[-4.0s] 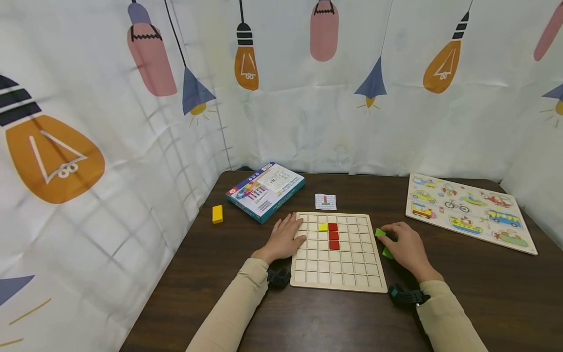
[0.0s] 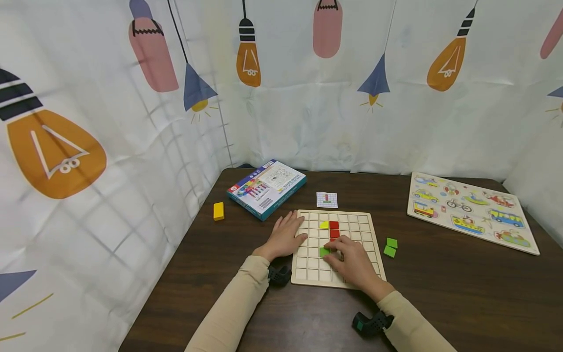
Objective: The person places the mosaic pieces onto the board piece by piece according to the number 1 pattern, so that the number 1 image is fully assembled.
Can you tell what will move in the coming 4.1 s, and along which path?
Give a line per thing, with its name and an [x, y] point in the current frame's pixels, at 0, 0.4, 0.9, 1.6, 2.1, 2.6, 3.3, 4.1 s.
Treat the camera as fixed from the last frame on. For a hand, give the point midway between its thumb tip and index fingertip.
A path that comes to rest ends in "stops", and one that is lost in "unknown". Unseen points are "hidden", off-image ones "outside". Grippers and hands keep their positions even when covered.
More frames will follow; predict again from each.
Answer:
green square mosaic tile: [392, 242] [392, 242] [392, 242] [392, 242] [392, 243] [391, 240] [391, 236] [378, 234]
right hand: [316, 256] [327, 249] [354, 236] [386, 232] [389, 243] [388, 243] [387, 240] [375, 237]

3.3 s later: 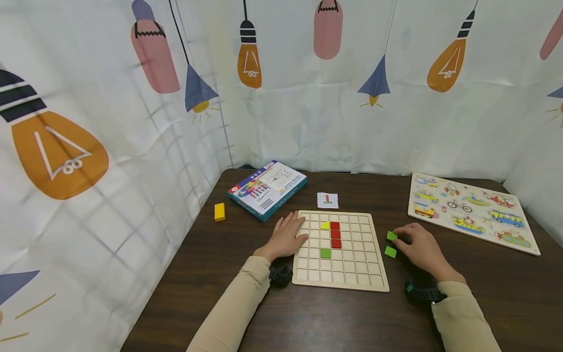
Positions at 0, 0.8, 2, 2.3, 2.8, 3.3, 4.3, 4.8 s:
green square mosaic tile: [392, 237] [379, 234] [348, 246] [343, 250] [339, 252] stops
right hand: [388, 240] [376, 237] [342, 250] [336, 254] [332, 256] [330, 257] [331, 257] [340, 250]

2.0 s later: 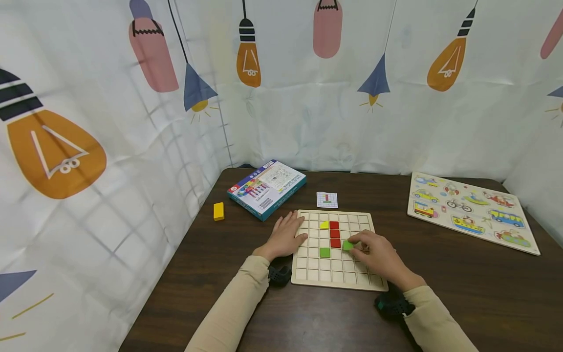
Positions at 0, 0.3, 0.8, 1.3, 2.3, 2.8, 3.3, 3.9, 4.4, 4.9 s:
green square mosaic tile: [347, 245] [342, 250] [338, 252] stops
right hand: [341, 249] [335, 253] [331, 256] [329, 257] [330, 256] [339, 250] [374, 243] [386, 254] [382, 252] [379, 246]

